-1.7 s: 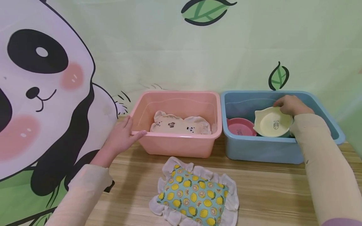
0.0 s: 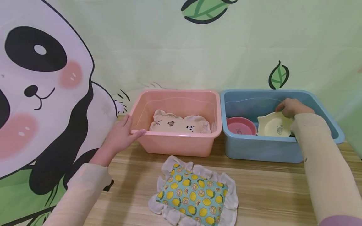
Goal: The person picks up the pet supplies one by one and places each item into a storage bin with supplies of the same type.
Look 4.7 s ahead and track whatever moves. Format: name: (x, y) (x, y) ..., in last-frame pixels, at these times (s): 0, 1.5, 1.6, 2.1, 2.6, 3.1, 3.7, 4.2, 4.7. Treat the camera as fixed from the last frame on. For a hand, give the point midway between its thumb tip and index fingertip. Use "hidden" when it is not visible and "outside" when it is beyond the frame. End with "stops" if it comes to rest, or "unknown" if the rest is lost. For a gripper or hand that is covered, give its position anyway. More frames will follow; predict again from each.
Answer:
right hand: (271, 112) (269, 114) (269, 114) (270, 114) (269, 115) (265, 116) stops

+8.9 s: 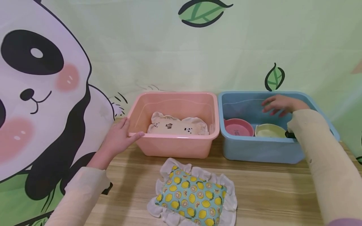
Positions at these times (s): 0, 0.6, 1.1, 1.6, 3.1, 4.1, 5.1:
right hand: (252, 109) (249, 105) (249, 105) (250, 109) (238, 118) (230, 129) (222, 138)

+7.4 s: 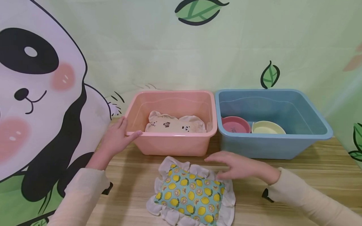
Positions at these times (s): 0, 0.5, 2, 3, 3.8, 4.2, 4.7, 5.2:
right hand: (206, 164) (205, 170) (203, 181) (200, 183) (202, 187) (205, 189) (208, 186) (209, 184)

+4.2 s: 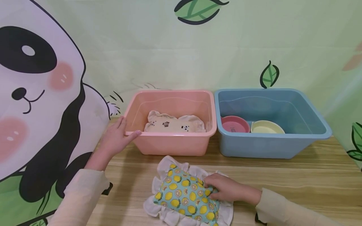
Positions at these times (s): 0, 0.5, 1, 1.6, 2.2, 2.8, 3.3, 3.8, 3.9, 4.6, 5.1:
lemon-print pillow with white ruffle: (187, 195) (187, 194) (188, 193) (189, 194) (190, 193) (191, 190) (191, 189) (190, 187) (190, 187) (193, 184) (193, 182)
right hand: (204, 188) (208, 186) (209, 184) (210, 183) (210, 179) (211, 176) (211, 174) (210, 173) (210, 173) (212, 168) (211, 166)

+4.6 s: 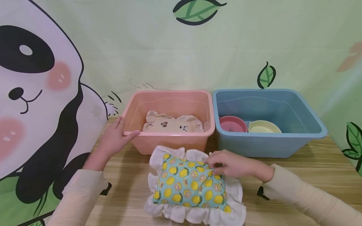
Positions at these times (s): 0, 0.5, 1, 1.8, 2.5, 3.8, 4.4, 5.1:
lemon-print pillow with white ruffle: (191, 184) (191, 182) (192, 179) (192, 173) (192, 168) (190, 146) (189, 138) (189, 129)
right hand: (210, 167) (210, 165) (211, 162) (212, 156) (211, 150) (212, 130) (212, 124) (212, 115)

